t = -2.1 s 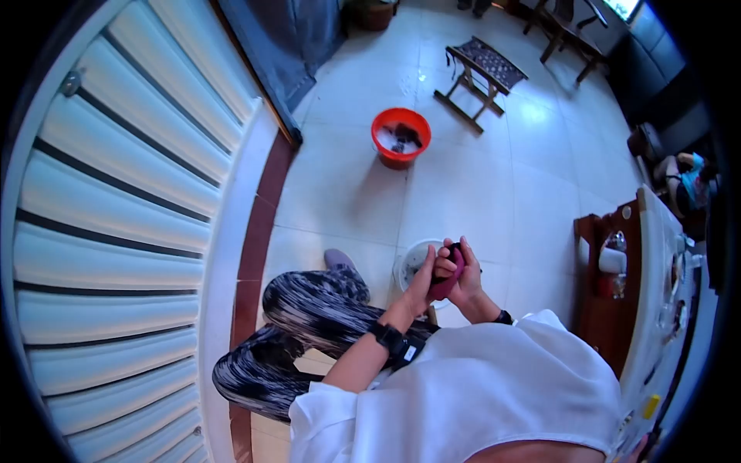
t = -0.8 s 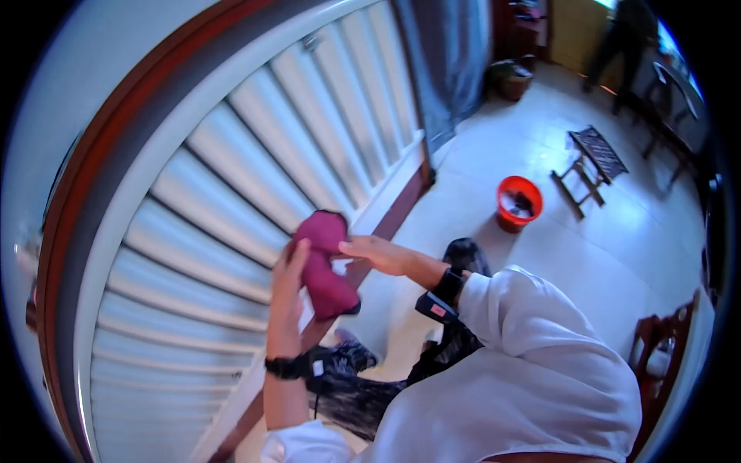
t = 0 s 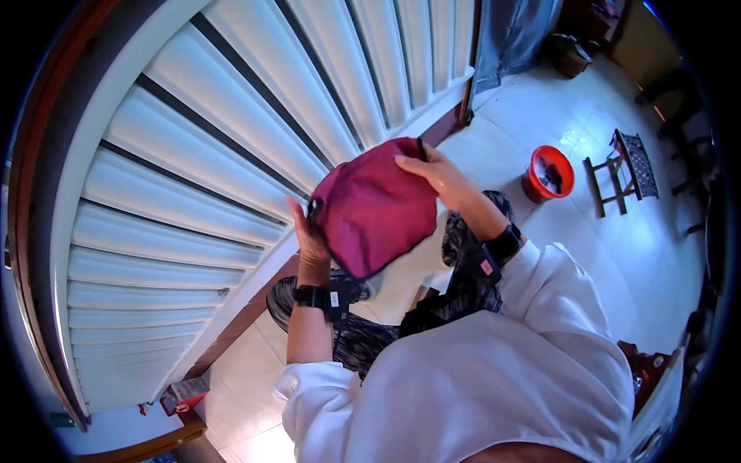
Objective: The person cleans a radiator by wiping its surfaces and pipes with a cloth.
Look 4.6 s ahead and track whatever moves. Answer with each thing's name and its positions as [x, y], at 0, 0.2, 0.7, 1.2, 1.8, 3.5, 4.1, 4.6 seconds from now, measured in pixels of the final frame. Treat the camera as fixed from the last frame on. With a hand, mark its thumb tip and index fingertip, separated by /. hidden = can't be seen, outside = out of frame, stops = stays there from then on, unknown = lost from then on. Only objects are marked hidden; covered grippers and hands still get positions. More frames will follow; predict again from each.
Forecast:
dark pink cloth with black trim: [373, 208] [376, 224] [377, 234] [367, 218] [383, 204] outside outside outside
left hand: [287, 199]/[339, 183] [328, 219]/[350, 212] [326, 235]/[328, 229] [318, 230]/[314, 217] [355, 184]/[364, 182] [173, 107]/[182, 65] [194, 15]/[147, 5] [193, 12]/[147, 7]
right hand: [401, 156]/[397, 154] [410, 196]/[401, 185] [418, 210]/[414, 194] [417, 198]/[419, 188] [379, 187]/[372, 188] outside outside outside

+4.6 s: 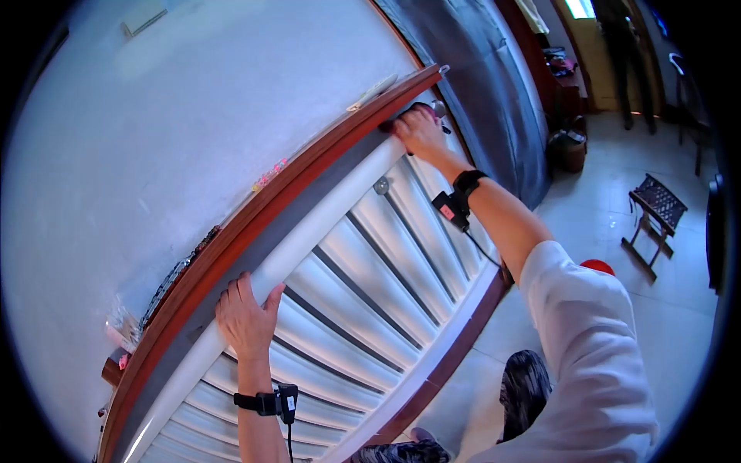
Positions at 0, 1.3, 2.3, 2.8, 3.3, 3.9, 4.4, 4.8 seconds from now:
dark pink cloth with black trim: [419, 115] [247, 236] [433, 82] [455, 200] [411, 88] [455, 167] [443, 144] [443, 145]
right hand: [394, 133]/[394, 124] [271, 254]/[243, 245] [443, 81]/[434, 61] [456, 205]/[457, 183] [414, 96]/[412, 74] [451, 174]/[457, 155] [436, 162]/[435, 140] [443, 161]/[433, 142]

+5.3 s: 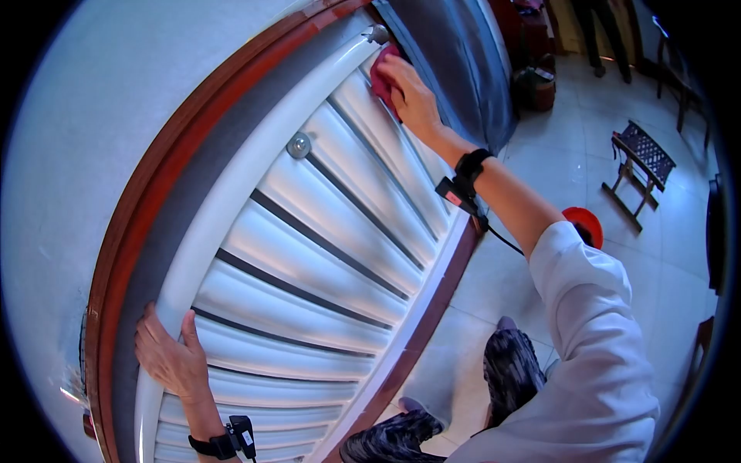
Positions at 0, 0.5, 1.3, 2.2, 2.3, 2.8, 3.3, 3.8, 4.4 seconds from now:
dark pink cloth with black trim: [384, 76] [387, 63] [377, 69] [440, 173] [452, 196] [426, 145] [392, 98] [454, 205] [385, 358]
left hand: [190, 310]/[150, 305] [189, 312]/[150, 304] [189, 312]/[150, 306] [185, 311]/[148, 304] [185, 310]/[149, 305] [183, 311]/[150, 304] [185, 311]/[151, 304] [185, 307]/[150, 302] [386, 373]/[351, 348]
right hand: [392, 85]/[380, 66] [387, 85]/[376, 61] [372, 70]/[382, 52] [438, 175]/[450, 158] [445, 190]/[455, 175] [422, 146]/[434, 127] [386, 97]/[402, 75] [447, 214]/[455, 199] [396, 342]/[384, 345]

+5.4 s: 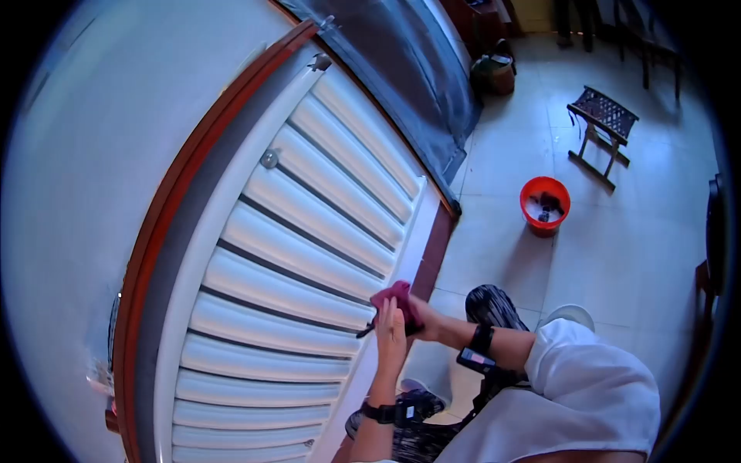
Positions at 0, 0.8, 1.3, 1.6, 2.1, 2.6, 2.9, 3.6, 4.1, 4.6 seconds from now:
dark pink cloth with black trim: [395, 303] [339, 85] [423, 184] [378, 126] [416, 172] [420, 183] [422, 218] [421, 216] [326, 97] [333, 102]
left hand: [398, 312]/[388, 296] [209, 258]/[186, 234] [211, 250]/[187, 232] [208, 251]/[183, 235] [206, 252]/[181, 236] [201, 254]/[176, 239] [206, 252]/[181, 237] [211, 248]/[185, 233] stops
right hand: [399, 287]/[383, 297] [332, 77]/[338, 68] [422, 177]/[424, 174] [377, 123]/[380, 114] [415, 169]/[414, 162] [420, 179]/[421, 174] [417, 212]/[418, 208] [417, 209]/[416, 205] [325, 98]/[331, 84] [324, 93]/[338, 82]

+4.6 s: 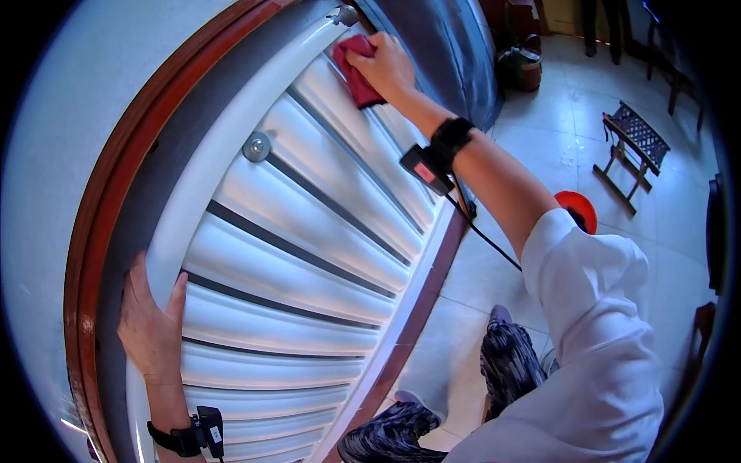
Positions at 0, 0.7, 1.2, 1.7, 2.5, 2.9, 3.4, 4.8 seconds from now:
dark pink cloth with black trim: [358, 69] [381, 97] [357, 65] [360, 61] [366, 58] [360, 81] [349, 71] [368, 94]
right hand: [346, 56]/[367, 44] [365, 79]/[383, 72] [337, 49]/[355, 39] [354, 36]/[369, 32] [351, 35]/[353, 35] [342, 69]/[356, 49] [329, 55]/[355, 39] [358, 78]/[371, 67]

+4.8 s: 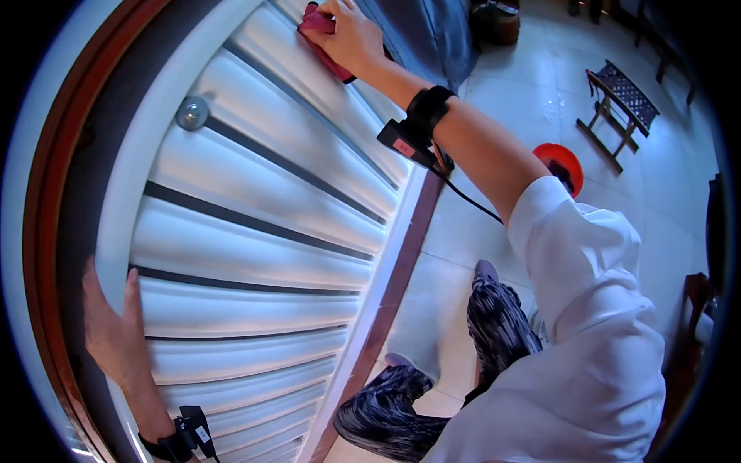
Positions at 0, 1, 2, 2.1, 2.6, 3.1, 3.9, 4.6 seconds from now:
dark pink cloth with black trim: [322, 39] [415, 161] [393, 123] [409, 146] [359, 82] [325, 102] [397, 174] [368, 140]
right hand: [309, 24]/[324, 11] [410, 153]/[413, 146] [397, 135]/[390, 120] [415, 158]/[406, 143] [362, 68]/[355, 52] [320, 107]/[324, 64] [394, 181]/[406, 151] [361, 134]/[373, 116]

